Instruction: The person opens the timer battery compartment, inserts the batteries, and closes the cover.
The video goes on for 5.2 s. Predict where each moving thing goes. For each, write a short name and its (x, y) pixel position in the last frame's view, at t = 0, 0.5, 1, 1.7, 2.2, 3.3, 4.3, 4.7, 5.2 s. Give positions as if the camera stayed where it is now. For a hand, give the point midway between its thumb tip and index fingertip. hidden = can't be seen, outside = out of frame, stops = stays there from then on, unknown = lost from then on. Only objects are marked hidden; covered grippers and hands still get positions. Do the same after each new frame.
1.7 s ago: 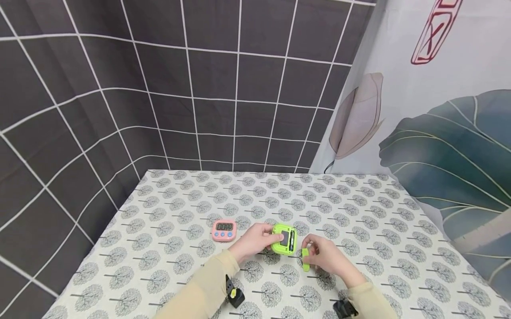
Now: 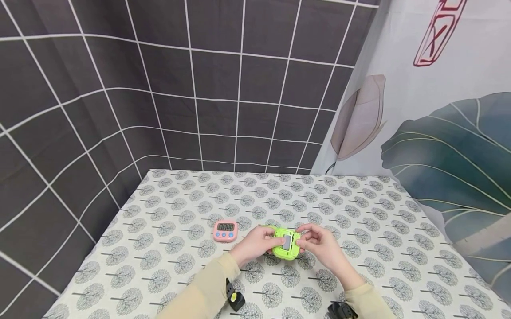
green digital timer: (287, 244) (287, 245) (289, 247) (289, 245) (289, 244) (293, 237) (292, 234) stops

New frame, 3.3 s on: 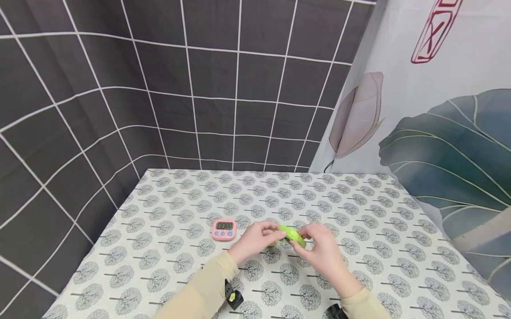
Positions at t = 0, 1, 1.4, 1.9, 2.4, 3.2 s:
green digital timer: (291, 236) (291, 232) (291, 232) (295, 233) (297, 234) (305, 237)
left hand: (288, 233) (291, 232) (292, 232) (295, 233) (295, 234) (303, 246)
right hand: (298, 242) (295, 236) (300, 232) (302, 236) (306, 237) (315, 241)

